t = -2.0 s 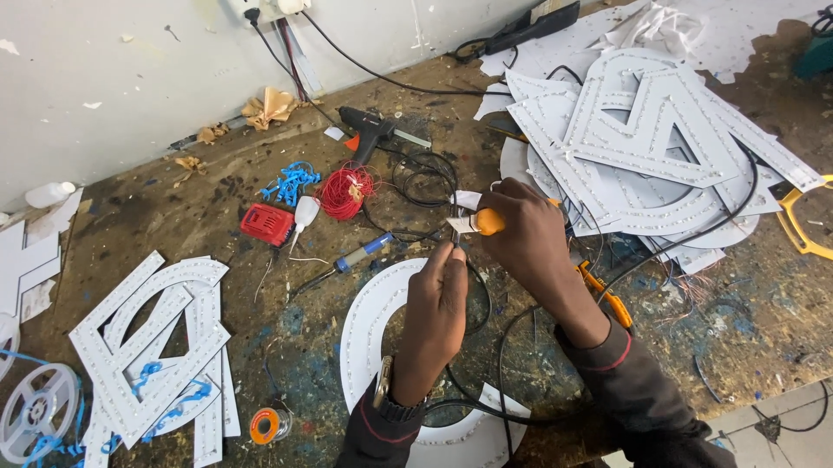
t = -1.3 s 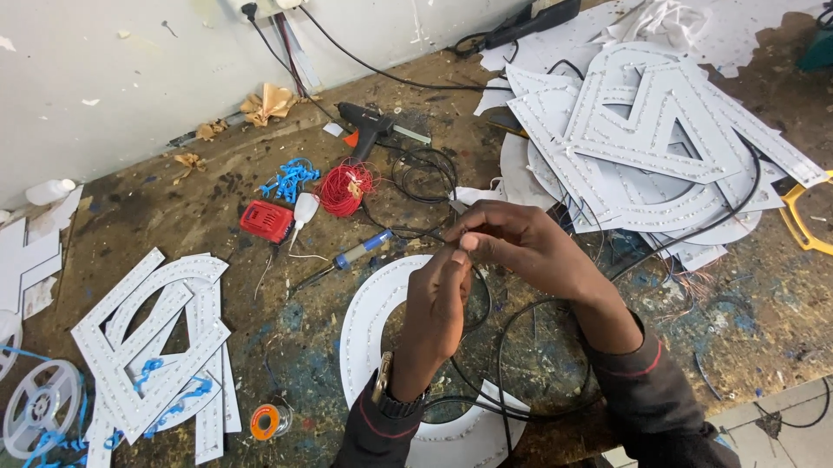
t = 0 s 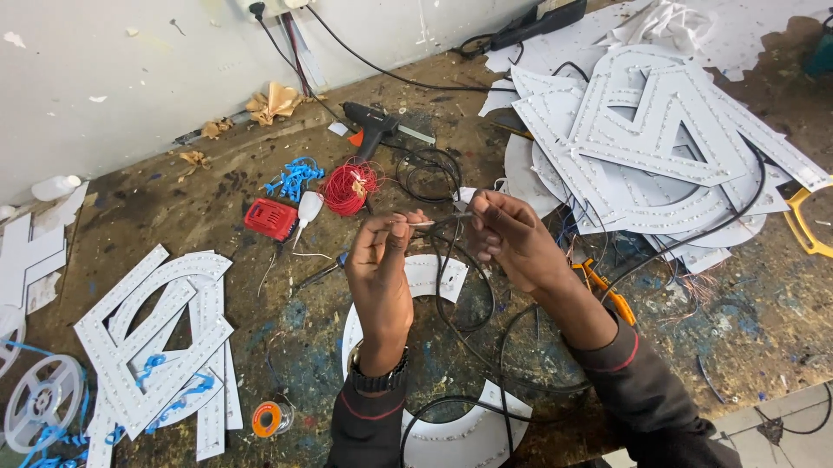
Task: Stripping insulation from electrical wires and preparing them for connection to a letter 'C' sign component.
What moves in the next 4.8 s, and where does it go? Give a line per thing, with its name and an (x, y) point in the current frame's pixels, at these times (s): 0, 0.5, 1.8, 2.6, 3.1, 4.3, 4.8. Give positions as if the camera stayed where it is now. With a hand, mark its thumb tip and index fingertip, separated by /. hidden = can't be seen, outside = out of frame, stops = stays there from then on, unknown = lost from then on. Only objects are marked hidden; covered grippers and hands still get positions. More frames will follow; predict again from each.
orange and black pliers: (603, 291) (603, 291) (598, 286) (618, 330) (511, 275) (485, 231) (487, 193)
black electrical cable: (445, 312) (450, 330) (478, 328) (468, 330) (474, 334) (494, 339) (498, 351)
left hand: (398, 224)/(406, 221) (418, 230)/(425, 225) (386, 216)/(404, 208) (386, 220)/(397, 222) (437, 223)/(450, 232) (444, 209)/(443, 227) (453, 233)/(459, 257)
right hand: (476, 202)/(475, 228) (446, 245)/(447, 228) (584, 304)/(611, 305) (582, 389)/(608, 338) (521, 348)/(513, 274) (474, 252)/(489, 245) (479, 214)/(494, 210)

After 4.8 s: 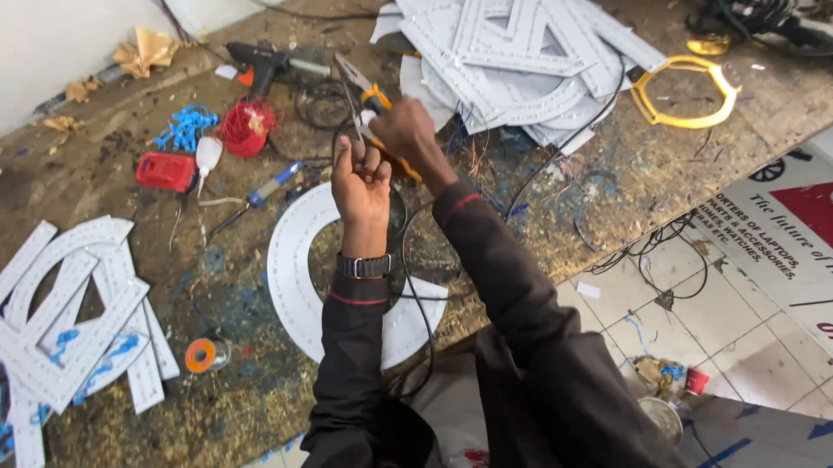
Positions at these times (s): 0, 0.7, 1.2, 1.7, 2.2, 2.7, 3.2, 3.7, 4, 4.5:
orange and black pliers: (371, 99) (383, 175) (385, 182) (375, 187) (401, 215) (395, 232) (391, 218) (419, 153) (403, 54) (409, 99)
black electrical cable: (404, 241) (376, 251) (373, 268) (365, 271) (378, 242) (345, 241) (378, 272) (387, 275) (441, 252) (422, 303)
left hand: (343, 138)/(352, 160) (264, 200)/(276, 191) (327, 211)/(307, 172) (378, 227)/(353, 185) (295, 185)/(310, 166) (287, 190)/(280, 159) (355, 196)/(341, 171) (369, 135)/(402, 136) (358, 53)/(377, 77) (444, 241)/(446, 221)
right hand: (373, 127)/(390, 125) (371, 188)/(361, 178) (372, 189)/(380, 218) (358, 193)/(357, 203) (372, 231)/(386, 231) (373, 239)/(376, 235) (382, 234)/(391, 253) (406, 172)/(413, 184) (400, 79)/(408, 78) unknown

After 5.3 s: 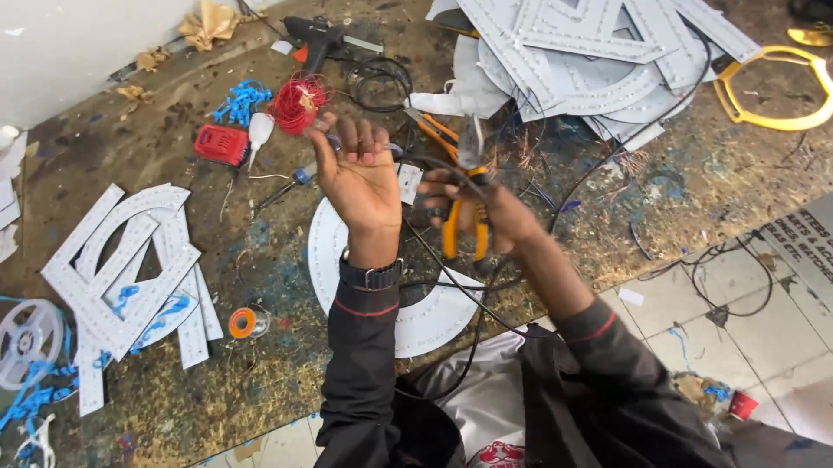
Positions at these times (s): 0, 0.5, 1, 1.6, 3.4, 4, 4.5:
orange and black pliers: (469, 186) (463, 160) (460, 179) (451, 174) (480, 109) (405, 127) (392, 94)
black electrical cable: (442, 260) (450, 253) (431, 233) (461, 239) (456, 245) (431, 222) (438, 248)
left hand: (306, 132)/(329, 123) (390, 162)/(414, 158) unknown
right hand: (446, 187)/(426, 171) (445, 138)/(438, 141) (453, 193)/(426, 175) (440, 196)/(444, 198) (466, 84)/(458, 91) (393, 150)/(402, 139) (384, 133)/(405, 138)

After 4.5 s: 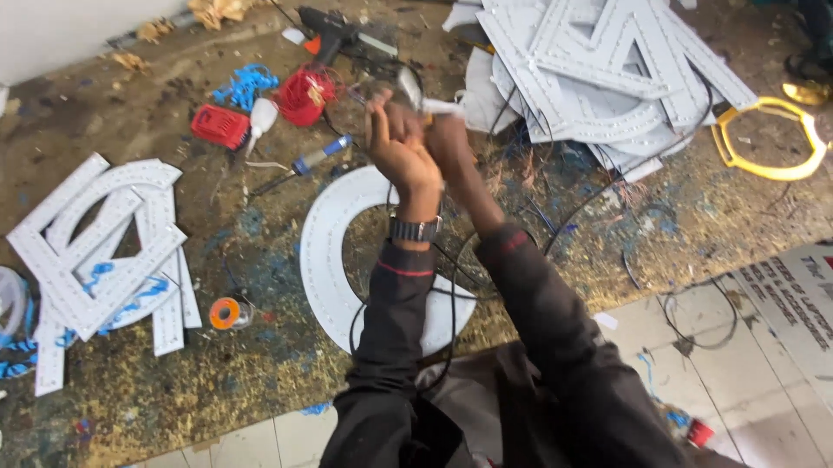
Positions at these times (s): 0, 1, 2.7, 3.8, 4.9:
orange and black pliers: (416, 101) (423, 147) hidden (452, 101) (573, 145)
black electrical cable: (449, 260) (442, 243) (445, 262) (426, 269) (432, 209)
left hand: (387, 115)/(410, 111) (317, 119)/(340, 107) (391, 114)/(383, 96) (235, 239)/(245, 234) (286, 191)/(324, 194)
right hand: (405, 139)/(424, 146) (411, 158)/(426, 153) (409, 102)/(421, 102) (436, 57)/(446, 84) (581, 99)/(579, 123)

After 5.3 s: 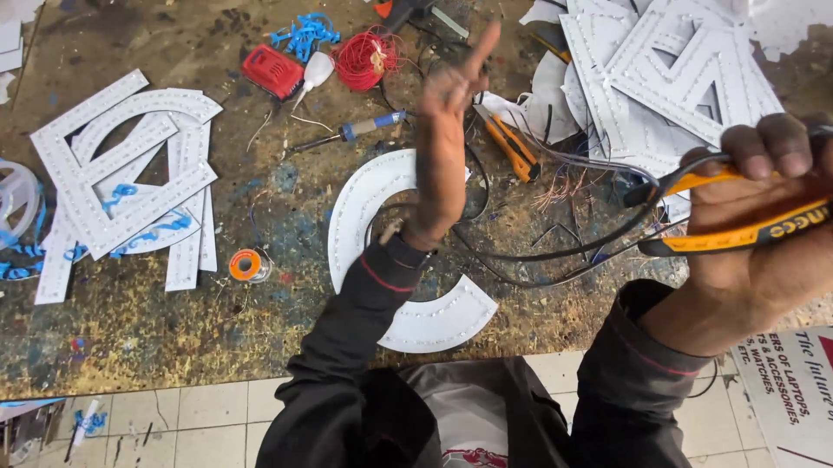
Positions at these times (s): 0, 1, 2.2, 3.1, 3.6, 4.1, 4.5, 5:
orange and black pliers: (755, 208) (668, 158) (539, 167) (587, 78) (584, 121) (582, 155) (540, 188) (547, 159)
black electrical cable: (547, 256) (542, 267) (501, 259) (469, 198) (559, 376) (494, 278) (483, 248) (484, 225)
left hand: (437, 103)/(475, 81) (526, 157)/(544, 157) (530, 138)/(545, 131) (596, 43)/(589, 100) (676, 402)/(650, 412) (441, 80)/(454, 138) (434, 69)/(443, 105) (499, 105)/(516, 110)
right hand: (805, 146)/(793, 164) (638, 140)/(611, 134) (521, 188)/(530, 180) (570, 72)/(574, 93) unknown

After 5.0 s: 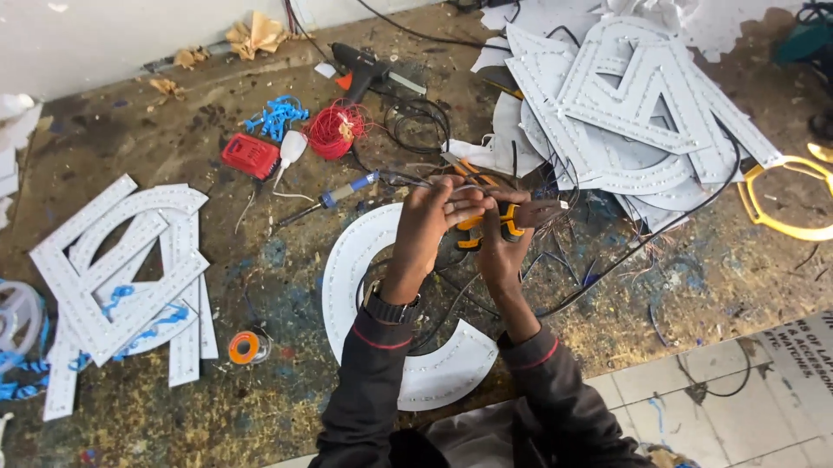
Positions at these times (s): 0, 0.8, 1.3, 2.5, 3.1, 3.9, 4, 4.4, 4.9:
orange and black pliers: (505, 221) (500, 221) (505, 212) hidden (478, 234) (481, 256) (488, 253) (496, 247) (480, 251)
black electrical cable: (458, 292) (464, 287) (466, 283) (479, 241) (438, 296) (421, 221) (418, 221) (421, 219) (424, 229)
left hand: (449, 181)/(467, 179) (449, 193)/(453, 177) (454, 201)/(460, 178) (424, 209)/(435, 201) (370, 188)/(390, 202) (441, 241)/(459, 237) (443, 240)/(462, 230) (431, 247)/(432, 233) (444, 254)/(443, 240)
right hand: (490, 198)/(492, 196) (478, 237)/(497, 220) (499, 228)/(513, 213) (472, 109)/(477, 115) (440, 236)/(438, 215) (449, 252)/(448, 245) (456, 250)/(460, 243) (464, 248)/(472, 228) (472, 264)/(481, 227)

